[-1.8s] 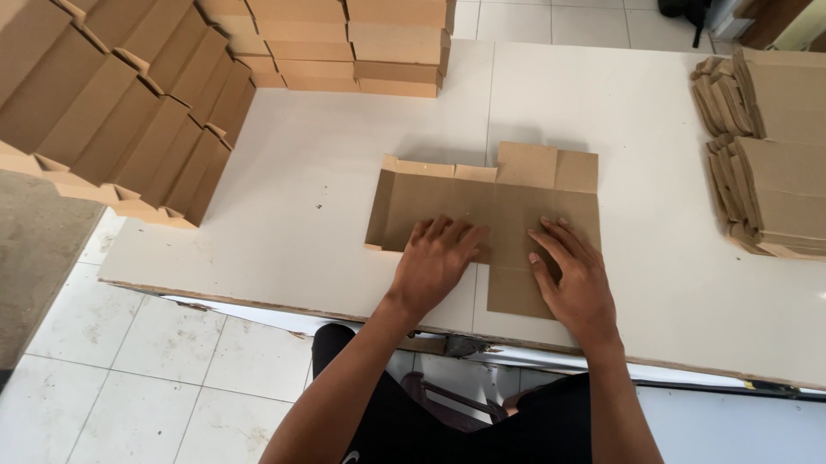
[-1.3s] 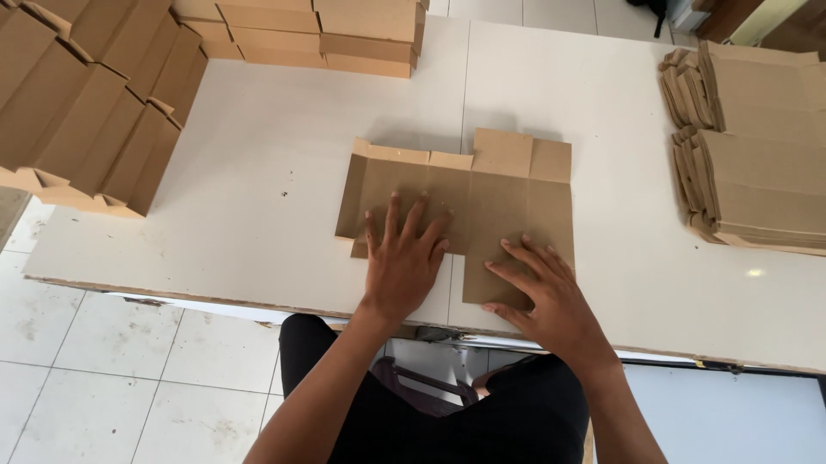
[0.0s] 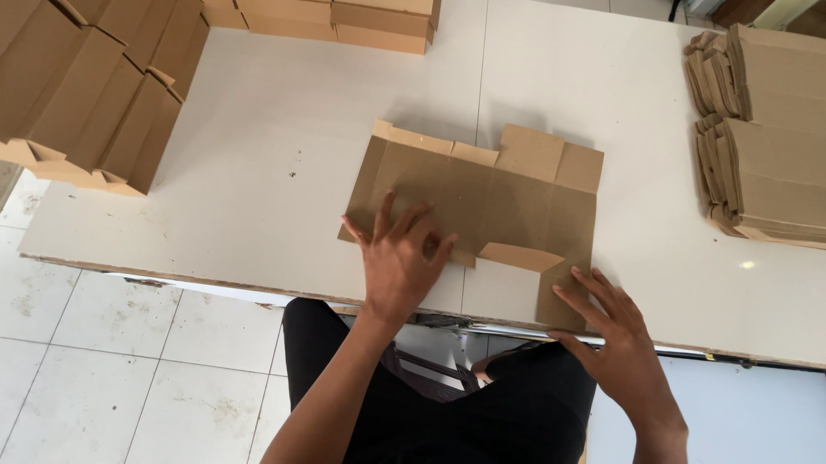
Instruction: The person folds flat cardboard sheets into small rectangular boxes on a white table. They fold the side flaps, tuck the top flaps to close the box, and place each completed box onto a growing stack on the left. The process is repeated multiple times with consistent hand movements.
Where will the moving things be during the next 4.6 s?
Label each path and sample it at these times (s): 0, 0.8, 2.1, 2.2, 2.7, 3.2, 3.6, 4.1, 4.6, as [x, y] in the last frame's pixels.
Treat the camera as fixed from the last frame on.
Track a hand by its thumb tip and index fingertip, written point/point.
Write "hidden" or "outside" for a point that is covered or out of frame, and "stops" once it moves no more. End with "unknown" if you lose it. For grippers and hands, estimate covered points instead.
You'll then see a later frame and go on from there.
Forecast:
brown cardboard folding box: [484, 206] [484, 210] [518, 220] [517, 219] [521, 220] [520, 215] [525, 212] [526, 213] [514, 201]
left hand: [452, 237]/[431, 247] [470, 283]/[496, 271] [442, 207]/[461, 179] [419, 221]/[432, 192] [494, 237]/[482, 189] [470, 236]/[472, 181] [486, 228]/[480, 181] [497, 215]/[480, 176] [490, 198]/[474, 154]
right hand: [554, 338]/[557, 287] [542, 269]/[541, 234] [615, 310]/[625, 282] [606, 305]/[625, 272] [572, 263]/[599, 231] [565, 260]/[572, 223] [573, 249]/[580, 196] [572, 243]/[571, 199] [564, 235]/[562, 185]

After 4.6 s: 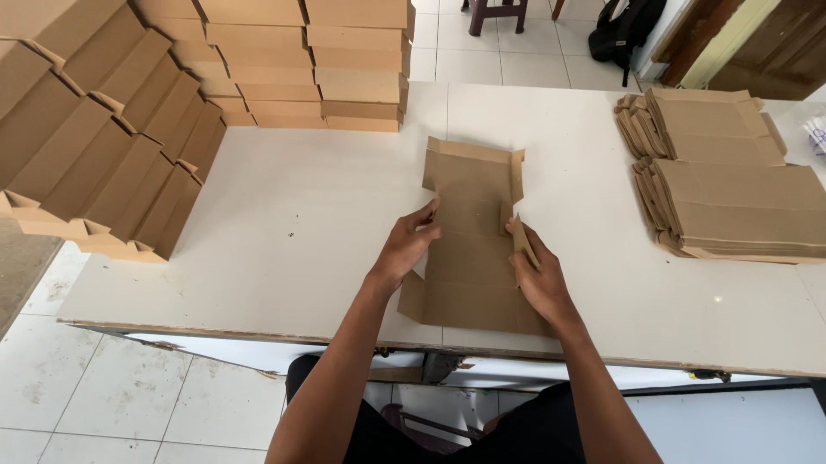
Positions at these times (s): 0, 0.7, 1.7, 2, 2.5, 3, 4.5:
brown cardboard folding box: [470, 235] [467, 203] [466, 213] [468, 217] [469, 220] [474, 222] [470, 228]
left hand: [446, 232]/[435, 200] [448, 186]/[433, 169] [427, 191]/[433, 180] [416, 196]/[430, 177] [406, 193]/[438, 173] [426, 195]/[442, 174] [425, 199]/[442, 187]
right hand: [514, 258]/[510, 219] [513, 226]/[517, 180] [507, 211]/[519, 211] [513, 211]/[527, 196] [527, 210]/[514, 176] [538, 214]/[536, 185] [501, 289]/[554, 270]

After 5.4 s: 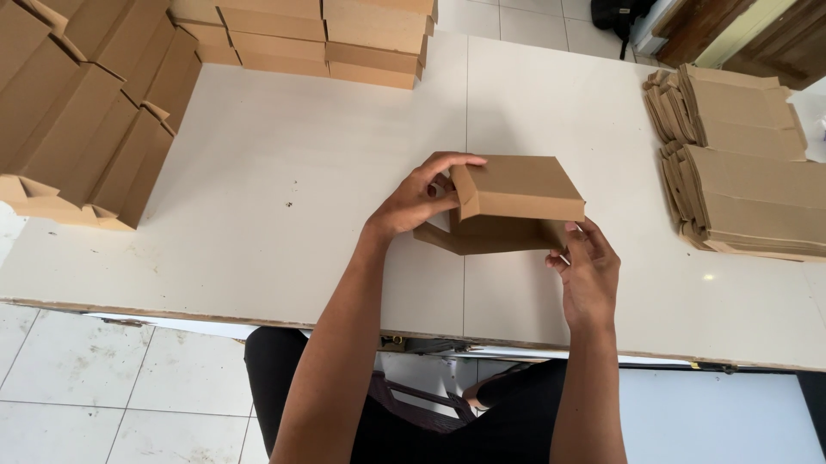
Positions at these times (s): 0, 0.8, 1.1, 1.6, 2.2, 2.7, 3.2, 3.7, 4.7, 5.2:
brown cardboard folding box: [512, 201] [510, 188] [515, 184] [516, 180] [522, 176] [509, 178] [503, 175] [502, 178] [493, 180] [486, 184]
left hand: [461, 202]/[483, 158] [471, 177]/[478, 152] [474, 175]/[478, 151] [471, 171]/[477, 154] [479, 196]/[484, 157] [460, 193]/[468, 150] [446, 182]/[453, 130] [430, 152]/[455, 130] [446, 170]/[470, 129] [439, 169]/[466, 130]
right hand: [569, 225]/[566, 212] [527, 236]/[593, 212] [447, 245]/[502, 197] [462, 225]/[520, 186] [484, 222]/[542, 163] [511, 224]/[560, 180] [562, 218]/[551, 193] [617, 180]/[579, 157] [562, 201]/[543, 170] [529, 245]/[534, 182]

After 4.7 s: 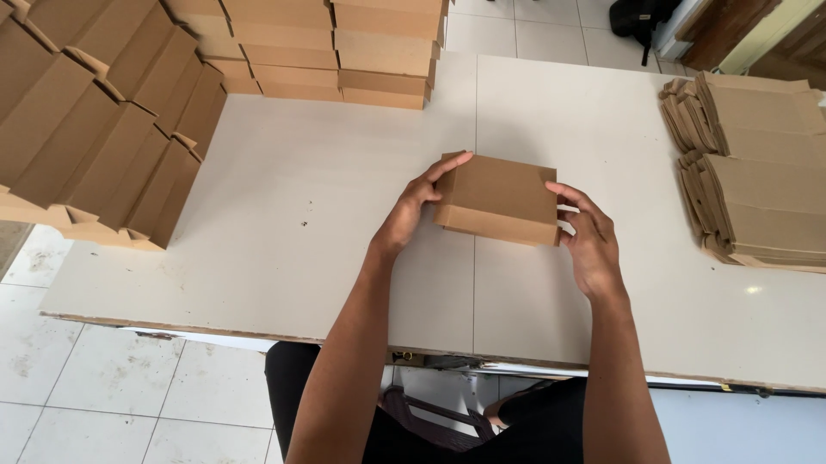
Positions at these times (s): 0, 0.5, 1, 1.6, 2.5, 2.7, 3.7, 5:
brown cardboard folding box: [498, 197] [490, 202] [503, 197] [510, 191] [520, 191] [520, 191] [508, 197] [500, 192]
left hand: [449, 189]/[474, 149] [443, 188]/[469, 150] [485, 241]/[478, 160] [483, 230]/[484, 160] [484, 234]/[486, 167] [485, 235]/[486, 167] [472, 232]/[481, 160] [455, 194]/[454, 151]
right hand: [570, 217]/[550, 186] [535, 262]/[539, 199] [539, 253]/[542, 195] [557, 204]/[558, 168] [579, 193]/[575, 167] [582, 191]/[574, 169] [558, 241]/[561, 192] [524, 243]/[533, 206]

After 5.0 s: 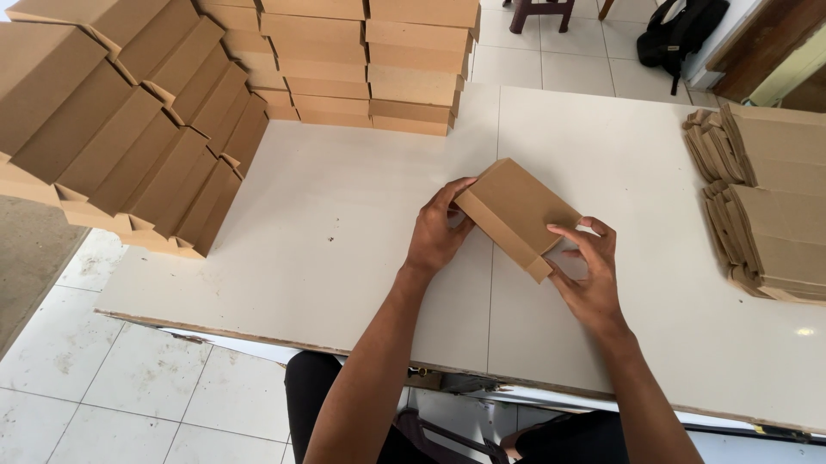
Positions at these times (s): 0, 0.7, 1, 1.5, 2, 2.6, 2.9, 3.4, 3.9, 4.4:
brown cardboard folding box: [519, 215] [519, 203] [523, 206] [519, 212] [518, 211] [520, 207] [519, 205] [521, 204] [517, 200] [516, 198]
left hand: [475, 216]/[474, 175] [451, 207]/[469, 181] [462, 189]/[470, 190] [476, 204]/[477, 189] [475, 202]/[474, 179] [486, 221]/[477, 186] [485, 212]/[455, 180] [480, 204]/[464, 186] [524, 250]/[491, 183] [527, 251]/[494, 181]
right hand: [541, 266]/[550, 230] [552, 252]/[552, 202] [562, 244]/[559, 205] [577, 259]/[558, 206] [559, 253]/[556, 205] [566, 261]/[564, 203] [556, 260]/[563, 203] [552, 260]/[559, 206] [548, 247]/[546, 212] [542, 250]/[545, 211]

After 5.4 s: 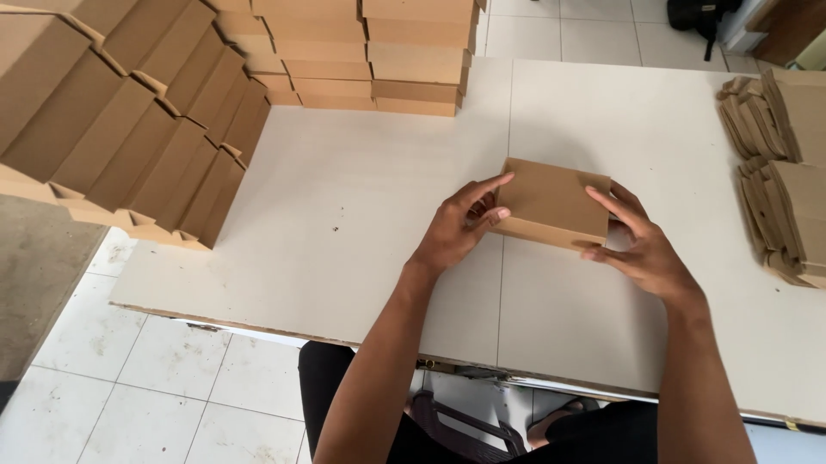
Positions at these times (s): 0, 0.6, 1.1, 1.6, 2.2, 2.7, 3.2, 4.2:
brown cardboard folding box: [552, 204] [552, 206] [542, 215] [539, 217] [536, 219] [536, 223] [533, 223] [522, 241]
left hand: [506, 212]/[510, 176] [502, 216]/[506, 169] [492, 230]/[502, 193] [498, 257]/[512, 207] [489, 254]/[509, 206] [488, 256]/[508, 211] [487, 252]/[506, 216] [473, 262]/[491, 208]
right hand: [585, 252]/[588, 191] [593, 248]/[591, 194] [585, 258]/[575, 217] [578, 263]/[571, 212] [583, 261]/[574, 217] [580, 262]/[572, 214] [571, 259]/[567, 208] [544, 290]/[555, 228]

